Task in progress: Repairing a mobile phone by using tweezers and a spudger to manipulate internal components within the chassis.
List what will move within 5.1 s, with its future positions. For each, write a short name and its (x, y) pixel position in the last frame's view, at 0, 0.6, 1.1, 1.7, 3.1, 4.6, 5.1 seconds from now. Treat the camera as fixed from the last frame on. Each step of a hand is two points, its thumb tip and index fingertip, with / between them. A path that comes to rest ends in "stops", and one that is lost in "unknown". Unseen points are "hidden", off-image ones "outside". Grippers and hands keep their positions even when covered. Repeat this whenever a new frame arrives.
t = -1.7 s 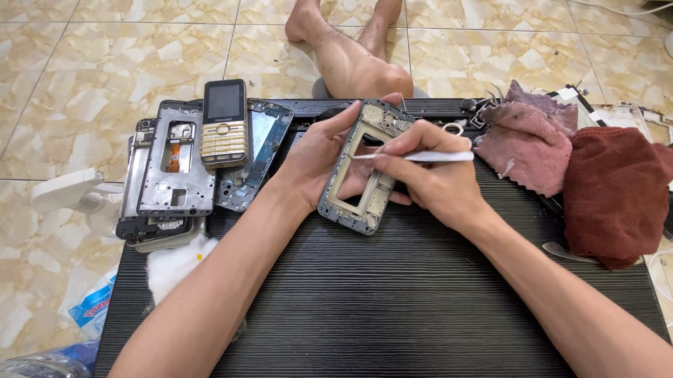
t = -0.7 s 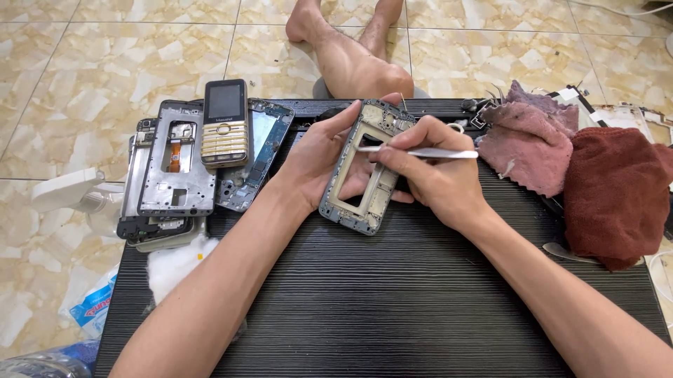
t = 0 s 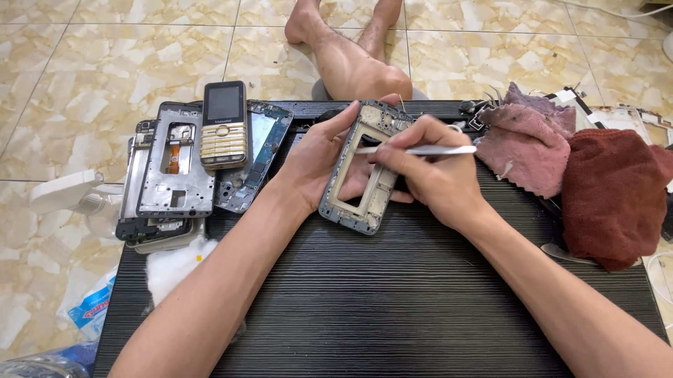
metal tweezers: (417, 150) (421, 145) (418, 153) (420, 148) (424, 136) (301, 148) (418, 147)
left hand: (358, 88)/(398, 94) (356, 95)/(393, 93) (357, 96)/(394, 90) (357, 94)/(395, 91) (357, 94)/(395, 91) (321, 118)/(352, 106) (338, 102)/(374, 91)
right hand: (384, 151)/(395, 147) (387, 143)/(398, 140) (381, 153)/(395, 148) (382, 146)/(395, 142) (396, 145)/(404, 130) (300, 142)/(313, 141) (378, 138)/(396, 145)

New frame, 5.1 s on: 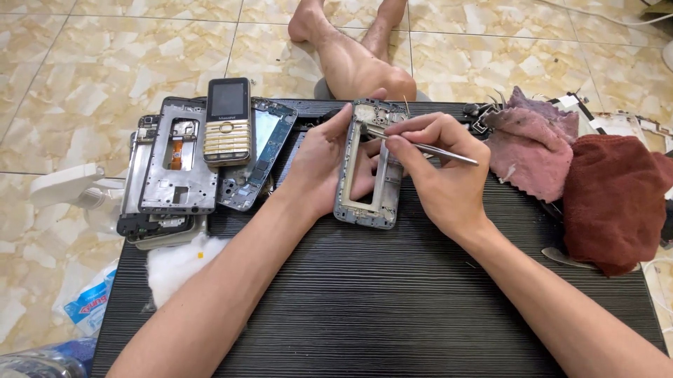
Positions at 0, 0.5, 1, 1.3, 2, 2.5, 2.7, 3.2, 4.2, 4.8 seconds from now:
metal tweezers: (425, 147) (415, 152) (424, 151) (424, 150) (432, 148) (419, 165) (415, 172) (412, 182) (424, 156) (416, 169)
left hand: (345, 100)/(381, 90) (354, 104)/(384, 94) (366, 118)/(392, 107) (370, 124)/(383, 122) (349, 101)/(377, 89) (357, 113)/(382, 104) (355, 109)/(381, 103) (348, 114)/(377, 106) (372, 135)/(387, 106) (351, 112)/(382, 104)
right hand: (386, 137)/(403, 144) (381, 140)/(398, 152) (387, 148)/(405, 153) (387, 144)/(405, 147) (396, 132)/(413, 142) (376, 160)/(396, 167) (374, 171)/(394, 179) (373, 184)/(392, 192) (386, 149)/(403, 154) (374, 158)/(394, 165)

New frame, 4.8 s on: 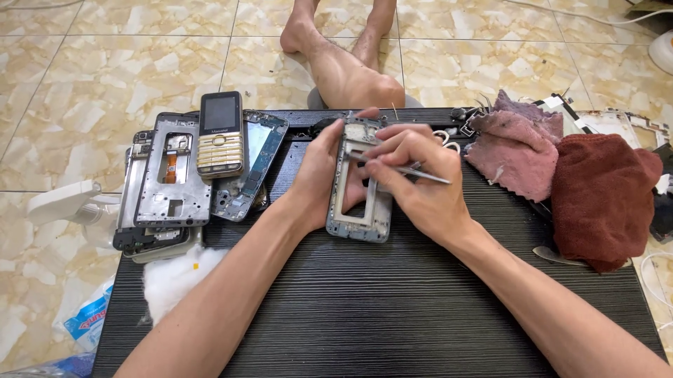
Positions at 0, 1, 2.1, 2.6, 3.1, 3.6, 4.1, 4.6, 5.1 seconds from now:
gray phone chassis frame: (365, 180) (361, 169) (362, 153) (361, 149) (353, 166) (353, 164) (357, 165) (362, 164) (367, 158)
metal tweezers: (403, 170) (398, 176) (291, 181) (326, 168) (419, 152) (398, 167) (398, 168) (403, 165) (426, 155)
left hand: (340, 118)/(370, 108) (332, 107)/(361, 90) (292, 123)/(346, 94) (317, 105)/(362, 107) (299, 103)/(348, 95) (303, 118)/(342, 94) (309, 118)/(340, 95) (350, 122)/(355, 92) (345, 124)/(341, 95)
right hand: (361, 161)/(381, 168) (359, 180)/(379, 182) (265, 193)/(261, 181) (297, 175)/(281, 160) (380, 151)/(392, 140) (364, 153)/(386, 163) (368, 153)/(391, 164) (371, 146)/(394, 160) (382, 141)/(398, 149)

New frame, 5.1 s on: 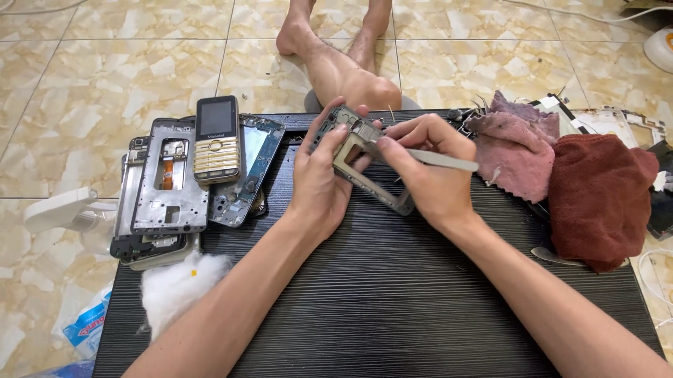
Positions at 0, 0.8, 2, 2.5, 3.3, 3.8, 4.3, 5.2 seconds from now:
gray phone chassis frame: (366, 160) (373, 132) (377, 132) stops
metal tweezers: (425, 156) (444, 144) (407, 162) (404, 164) (409, 156) (410, 157) (406, 160) (402, 163)
left hand: (344, 125)/(339, 96) (338, 133)/(325, 120) (340, 141)/(338, 113) (341, 141)/(339, 112) (343, 137)/(339, 109) (343, 137)/(339, 110) stops
right hand: (380, 142)/(397, 151) (454, 110)/(416, 122) (372, 146)/(385, 153) (370, 147)/(383, 156) (374, 141)/(388, 149) (375, 143)/(387, 150) (371, 146)/(384, 155) (366, 148)/(382, 157)

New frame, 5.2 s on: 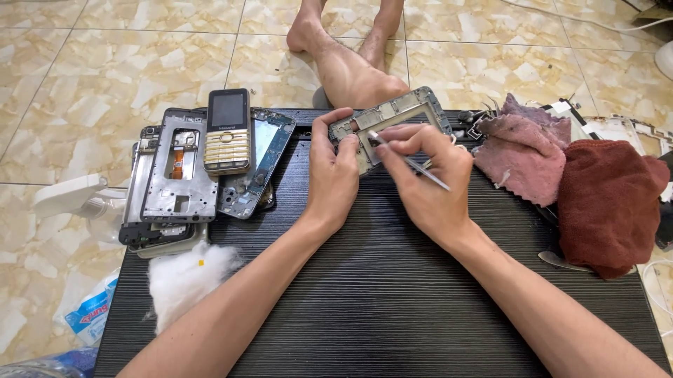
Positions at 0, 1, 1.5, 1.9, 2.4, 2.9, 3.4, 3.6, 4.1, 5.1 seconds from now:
metal tweezers: (411, 163) (420, 160) (419, 161) (421, 158) (420, 160) (415, 163) (416, 167) (412, 169) (424, 163) (433, 157)
right hand: (376, 147)/(391, 156) (387, 143)/(401, 154) (385, 145)/(398, 155) (386, 145)/(400, 156) (384, 145)/(397, 157) (379, 144)/(393, 155) (382, 144)/(395, 158) (379, 145)/(393, 158) (395, 135)/(405, 148) (401, 132)/(412, 145)

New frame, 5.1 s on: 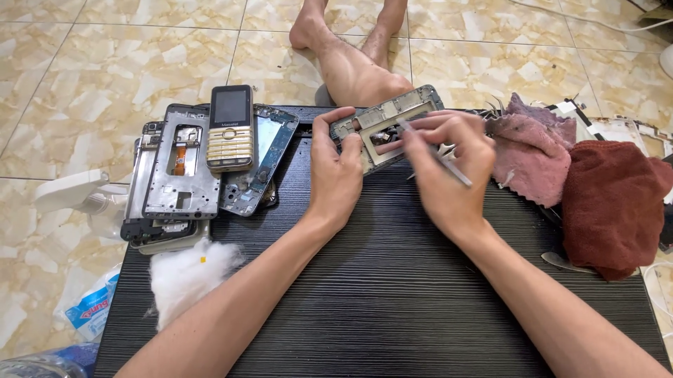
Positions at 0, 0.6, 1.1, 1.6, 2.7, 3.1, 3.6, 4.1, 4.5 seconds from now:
metal tweezers: (436, 155) (449, 151) (434, 154) (453, 152) (459, 143) (440, 153) (439, 154) (455, 146) (451, 148)
left hand: (347, 137)/(344, 112) (348, 136)/(346, 110) (351, 142)/(349, 111) (348, 140)/(347, 113) (347, 140)/(345, 112) (348, 140)/(346, 112) (344, 139)/(343, 113) (345, 138)/(342, 113) (360, 130)/(343, 110)
right hand: (405, 130)/(416, 144) (417, 127)/(429, 139) (407, 131)/(418, 143) (429, 123)/(439, 134) (431, 121)/(442, 134) (408, 132)/(422, 143) (406, 131)/(422, 144) (421, 126)/(435, 138) (417, 126)/(431, 138)

